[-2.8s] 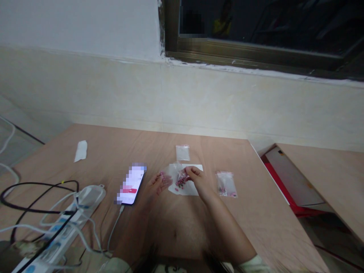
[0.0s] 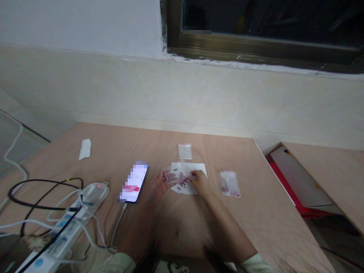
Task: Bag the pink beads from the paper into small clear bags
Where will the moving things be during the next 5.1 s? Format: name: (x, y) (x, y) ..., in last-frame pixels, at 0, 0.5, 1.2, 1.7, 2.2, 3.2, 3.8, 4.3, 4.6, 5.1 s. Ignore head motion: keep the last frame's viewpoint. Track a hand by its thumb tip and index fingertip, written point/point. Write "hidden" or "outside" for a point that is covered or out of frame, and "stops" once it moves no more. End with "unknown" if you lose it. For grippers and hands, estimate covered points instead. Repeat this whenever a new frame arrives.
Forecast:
small clear zip bag with pink beads: (172, 177) (172, 177) (175, 178) (179, 180) (181, 183) (183, 184) (186, 180) (214, 185) (231, 182) (227, 182)
left hand: (164, 171)/(173, 172) (163, 172)/(173, 173) (167, 200)/(169, 185) (170, 203)/(174, 188) (177, 179)/(179, 177) (181, 177)/(182, 179) (180, 178)/(181, 180) (174, 179)/(174, 180) (171, 184)/(171, 186) (170, 184)/(170, 185)
right hand: (190, 177)/(190, 174) (190, 179)/(190, 178) (189, 169)/(187, 168) (187, 171)/(182, 171) (188, 180)/(184, 178) (187, 177)/(187, 179) (192, 177)/(191, 181) (219, 182)/(218, 189) (237, 177)/(237, 183) (234, 179)/(237, 180)

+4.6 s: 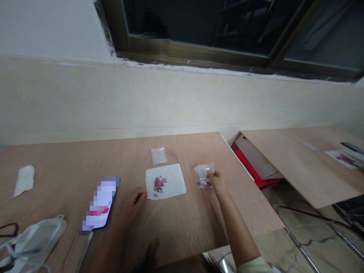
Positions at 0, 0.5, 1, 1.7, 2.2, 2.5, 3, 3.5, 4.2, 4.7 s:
small clear zip bag: (159, 155) (159, 155) (159, 155) (163, 158) (161, 188) (161, 190) (152, 194) (149, 192) (141, 191) (144, 191)
left hand: (146, 195)/(147, 196) (145, 195)/(147, 195) (145, 196)/(147, 197) (143, 192)/(148, 191) (152, 192)/(154, 188) (152, 194)/(150, 198) (149, 198)/(144, 203) (141, 194)/(149, 183) (146, 198)/(142, 184) (150, 198)/(147, 184)
right hand: (208, 170)/(209, 176) (207, 172)/(210, 172) (175, 167)/(174, 164) (171, 162)/(168, 164) (170, 186)/(171, 191) (171, 182)/(174, 183) (156, 194)/(157, 199) (158, 191)/(157, 196) (169, 184)/(166, 181) (163, 181)/(162, 182)

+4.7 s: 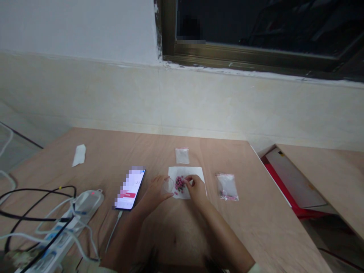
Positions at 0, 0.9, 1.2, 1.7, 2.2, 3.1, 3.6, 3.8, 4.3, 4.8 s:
left hand: (172, 194)/(170, 180) (170, 190)/(168, 177) stops
right hand: (185, 180)/(183, 181) (176, 175)/(175, 176) (184, 175)/(183, 174) (175, 170)/(175, 167) (178, 174)/(179, 170) (183, 176)/(181, 176) (179, 177)/(181, 175) (179, 177)/(180, 175) (182, 178)/(181, 177) (183, 175)/(182, 174)

